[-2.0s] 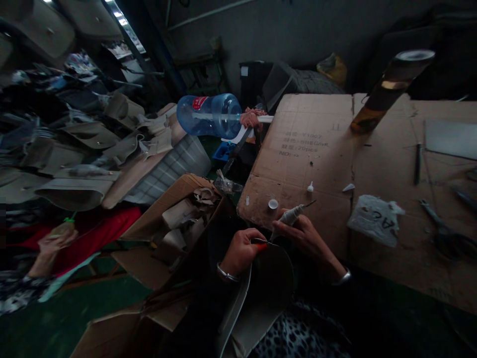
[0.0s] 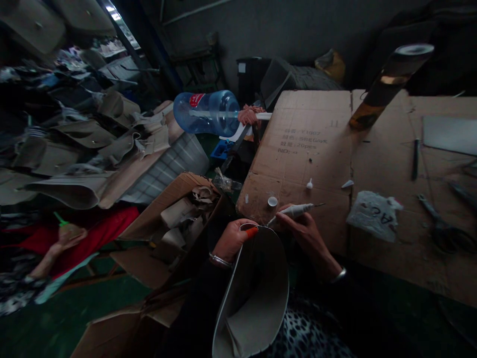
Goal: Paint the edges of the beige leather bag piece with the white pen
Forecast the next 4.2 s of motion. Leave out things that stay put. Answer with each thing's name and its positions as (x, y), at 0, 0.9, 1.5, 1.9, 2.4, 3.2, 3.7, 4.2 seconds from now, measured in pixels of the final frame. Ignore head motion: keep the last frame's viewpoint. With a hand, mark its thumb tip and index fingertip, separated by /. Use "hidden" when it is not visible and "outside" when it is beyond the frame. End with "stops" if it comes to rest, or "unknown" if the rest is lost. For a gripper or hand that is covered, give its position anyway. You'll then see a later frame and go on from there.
beige leather bag piece: (253, 291) (252, 296) (224, 285) (223, 287) (219, 289) (218, 293) stops
white pen: (294, 211) (305, 211) (269, 241) (242, 252) (241, 256) stops
left hand: (261, 230)/(259, 228) (246, 235)/(244, 235) (196, 232)/(193, 231) (194, 235)/(192, 235) (194, 239)/(194, 238) (192, 242)/(191, 241) (190, 243)/(190, 242) (192, 240)/(192, 235)
right hand: (279, 215)/(279, 217) (288, 209)/(285, 204) (253, 245)/(253, 232) (236, 259)/(228, 246) (235, 265)/(225, 253) (233, 267)/(223, 256) stops

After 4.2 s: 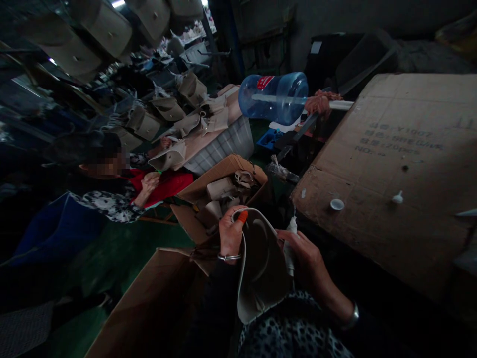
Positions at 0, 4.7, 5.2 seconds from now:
beige leather bag piece: (263, 266) (289, 278) (295, 278)
white pen: (291, 246) (318, 233) (323, 239)
right hand: (284, 250)/(274, 237) (300, 252)/(299, 222) (309, 241)/(309, 235)

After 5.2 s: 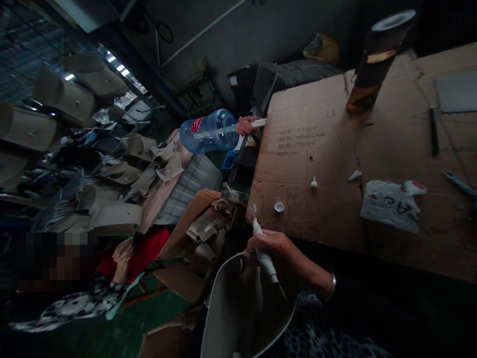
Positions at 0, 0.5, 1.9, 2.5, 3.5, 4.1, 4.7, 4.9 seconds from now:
beige leather bag piece: (246, 306) (245, 303) (268, 292) (275, 281) (278, 280) (279, 283) stops
white pen: (264, 254) (272, 253) (294, 233) (311, 211) (306, 208) (303, 211) (300, 217) (311, 208)
right hand: (254, 261)/(251, 257) (261, 262)/(261, 258) (279, 234)/(273, 217) (291, 213)/(294, 210) (293, 212)/(292, 215) (288, 217)/(290, 221) (287, 223)/(291, 230) (296, 210)/(297, 216)

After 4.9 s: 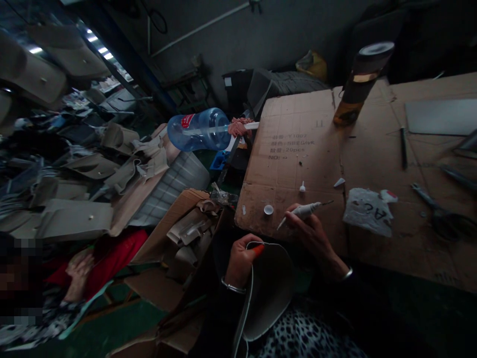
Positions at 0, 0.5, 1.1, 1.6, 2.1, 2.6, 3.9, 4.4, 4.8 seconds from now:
beige leather bag piece: (266, 291) (261, 289) (262, 287) (263, 288) (266, 290) (242, 297) (221, 299) (220, 316) (211, 354)
white pen: (301, 212) (295, 216) (297, 213) (289, 216) (282, 212) (291, 233) (298, 237) (324, 241) (374, 284)
left hand: (266, 248)/(263, 248) (256, 239)/(252, 237) (261, 238)/(257, 235) (262, 240)/(260, 238) (264, 244)/(261, 241) (226, 245)/(224, 243) (200, 256)/(201, 255) (196, 268)/(192, 264) unknown
right hand: (286, 214)/(287, 220) (279, 218)/(280, 215) (283, 216)/(282, 220) (276, 221)/(277, 226) (271, 219)/(272, 223) (275, 232)/(271, 216) (279, 236)/(279, 220) (304, 234)/(302, 218) (346, 273)/(342, 251)

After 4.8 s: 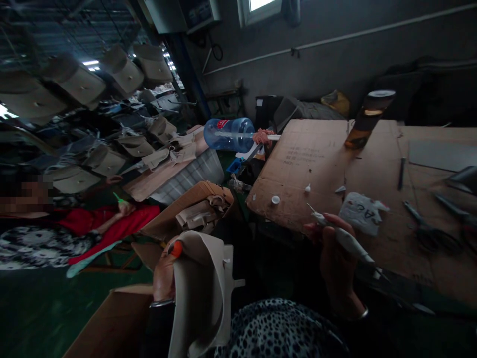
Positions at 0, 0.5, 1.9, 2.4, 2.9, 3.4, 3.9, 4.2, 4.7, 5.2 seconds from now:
beige leather bag piece: (208, 282) (190, 314) hidden hidden hidden (200, 275) (193, 271) (194, 265) (207, 264) hidden
white pen: (345, 239) (369, 268) (349, 277) (297, 248) (262, 229) (262, 226) (239, 222) (223, 223) (231, 232) (234, 237)
right hand: (326, 229)/(327, 218) (345, 250)/(343, 237) (327, 261)/(329, 246) (282, 240)/(286, 229) (255, 230)/(256, 220) (255, 230)/(255, 221) (231, 224)/(227, 220) (217, 227)/(210, 222) (227, 235)/(219, 229) (229, 241)/(223, 233)

